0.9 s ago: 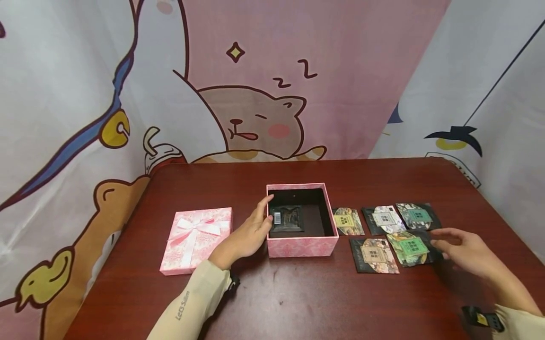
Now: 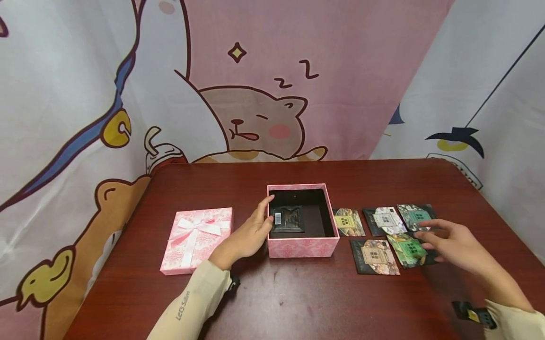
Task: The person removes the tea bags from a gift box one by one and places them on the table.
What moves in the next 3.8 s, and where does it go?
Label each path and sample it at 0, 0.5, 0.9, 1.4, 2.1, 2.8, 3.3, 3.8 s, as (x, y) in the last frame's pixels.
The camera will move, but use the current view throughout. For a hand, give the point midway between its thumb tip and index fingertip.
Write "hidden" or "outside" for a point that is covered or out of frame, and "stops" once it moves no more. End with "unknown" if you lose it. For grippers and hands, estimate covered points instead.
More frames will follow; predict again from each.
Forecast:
right hand: (426, 227) (411, 226) (402, 225) (393, 224) (376, 217) (362, 214) (349, 212) (342, 210)

